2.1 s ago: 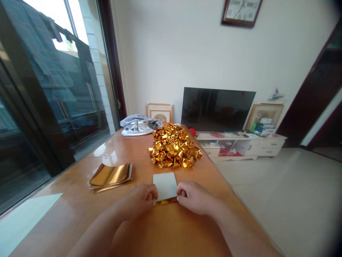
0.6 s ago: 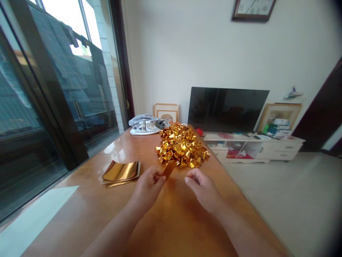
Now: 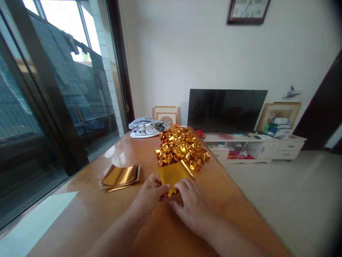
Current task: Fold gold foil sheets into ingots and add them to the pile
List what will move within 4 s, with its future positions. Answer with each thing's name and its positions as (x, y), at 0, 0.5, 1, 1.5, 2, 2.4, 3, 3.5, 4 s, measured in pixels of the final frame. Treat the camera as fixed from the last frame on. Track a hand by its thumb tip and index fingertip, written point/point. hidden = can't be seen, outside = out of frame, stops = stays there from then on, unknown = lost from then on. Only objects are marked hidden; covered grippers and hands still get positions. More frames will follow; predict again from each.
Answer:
gold foil sheet with white back: (174, 177) (176, 186) (177, 186) (172, 186) stops
left hand: (172, 185)/(164, 183) (163, 189)/(164, 175) (163, 196)/(167, 197) (166, 203)/(170, 205) (166, 205)/(168, 207) (163, 200)/(166, 203) (163, 200)/(164, 204) (162, 200)/(163, 202) (160, 199)/(169, 197)
right hand: (175, 200)/(175, 194) (184, 192)/(181, 194) (192, 192)/(185, 190) (186, 202)/(183, 204) (185, 199)/(183, 202) (184, 196)/(184, 198) (185, 195)/(185, 194) stops

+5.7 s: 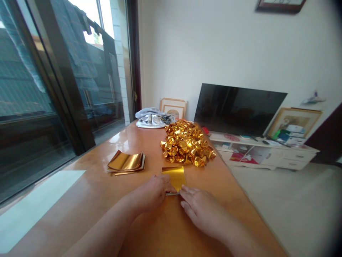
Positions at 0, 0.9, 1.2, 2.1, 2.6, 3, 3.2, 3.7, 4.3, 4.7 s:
gold foil sheet with white back: (174, 180) (175, 180) (176, 180) (174, 181) (174, 180) (174, 181) (175, 181) (175, 181) (176, 176) (171, 169)
right hand: (184, 204)/(177, 195) (173, 222)/(178, 192) (173, 223)/(178, 192) (174, 224)/(179, 193) (177, 222)/(179, 193) (184, 215)/(181, 197) (185, 210)/(182, 200) (188, 195)/(185, 193) (188, 183)/(184, 179) (188, 182)/(186, 176)

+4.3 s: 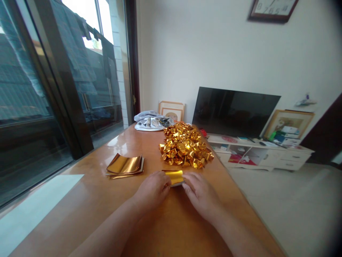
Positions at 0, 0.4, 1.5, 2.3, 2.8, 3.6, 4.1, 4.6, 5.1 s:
gold foil sheet with white back: (175, 178) (170, 171) (177, 186) (178, 180) (182, 179) (179, 186) (182, 173) (180, 187) (179, 187)
left hand: (168, 187)/(169, 190) (170, 176)/(167, 178) (169, 179)/(167, 178) (177, 182)/(173, 175) (182, 184)/(182, 183) (174, 180)/(175, 183) (172, 178)/(177, 179) (166, 196)/(171, 200) (169, 196)/(168, 202)
right hand: (187, 185)/(183, 181) (187, 184)/(184, 178) (194, 173)/(193, 173) (181, 188)/(180, 183) (185, 186)/(181, 182) (190, 186)/(186, 182) (196, 183)/(189, 176) (195, 198)/(190, 198) (191, 196)/(191, 202)

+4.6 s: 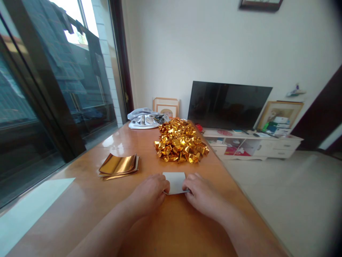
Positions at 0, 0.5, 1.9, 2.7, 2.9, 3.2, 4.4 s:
left hand: (162, 193)/(166, 196) (164, 193)/(164, 199) (168, 187)/(164, 191) (164, 189)/(164, 191) (164, 190)/(164, 192) (164, 189)/(163, 191) (167, 191)/(176, 190)
right hand: (190, 192)/(185, 193) (186, 191)/(186, 197) (186, 186)/(187, 186) stops

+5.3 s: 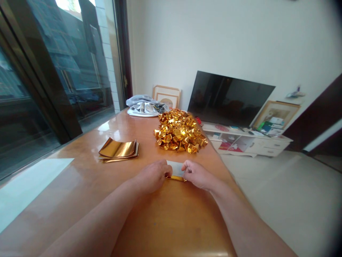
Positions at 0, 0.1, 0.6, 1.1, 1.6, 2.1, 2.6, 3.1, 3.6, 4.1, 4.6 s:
left hand: (163, 175)/(169, 180) (163, 175)/(169, 180) (163, 175)/(168, 180) (173, 174)/(168, 177) (173, 176)/(168, 177) (174, 176)/(169, 176) (173, 176)/(170, 176) (174, 176)/(170, 175) (166, 176)/(165, 173) (159, 175)/(160, 173) (166, 173)/(160, 171)
right hand: (184, 177)/(182, 172) (184, 177)/(183, 173) (184, 178)/(182, 173) (185, 178)/(182, 174) (187, 178)/(186, 175) (179, 185)/(175, 178) (176, 201)/(183, 179) (181, 187)/(181, 175) (170, 192)/(175, 180) (164, 195)/(171, 179) (160, 199)/(168, 181)

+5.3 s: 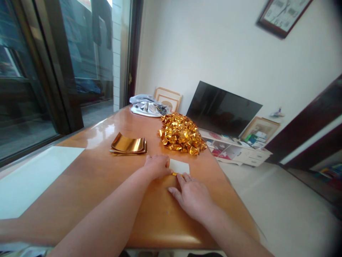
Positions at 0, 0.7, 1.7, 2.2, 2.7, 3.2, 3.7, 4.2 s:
gold foil sheet with white back: (178, 169) (180, 168) (178, 167) (178, 167) (184, 168) (187, 158) (185, 160) (177, 172)
left hand: (172, 172)/(166, 168) (172, 171)/(166, 167) (170, 171)/(166, 167) (169, 170)/(169, 167) (173, 168)/(174, 168) (184, 158)/(181, 159) (185, 159)/(182, 159) (169, 169)/(172, 165)
right hand: (171, 187)/(178, 176) (186, 187)/(188, 179) (185, 165)/(183, 160) (182, 168)/(182, 158) (185, 167)/(182, 161) (192, 158)/(190, 156) (194, 155)/(189, 157) (191, 172)/(185, 163)

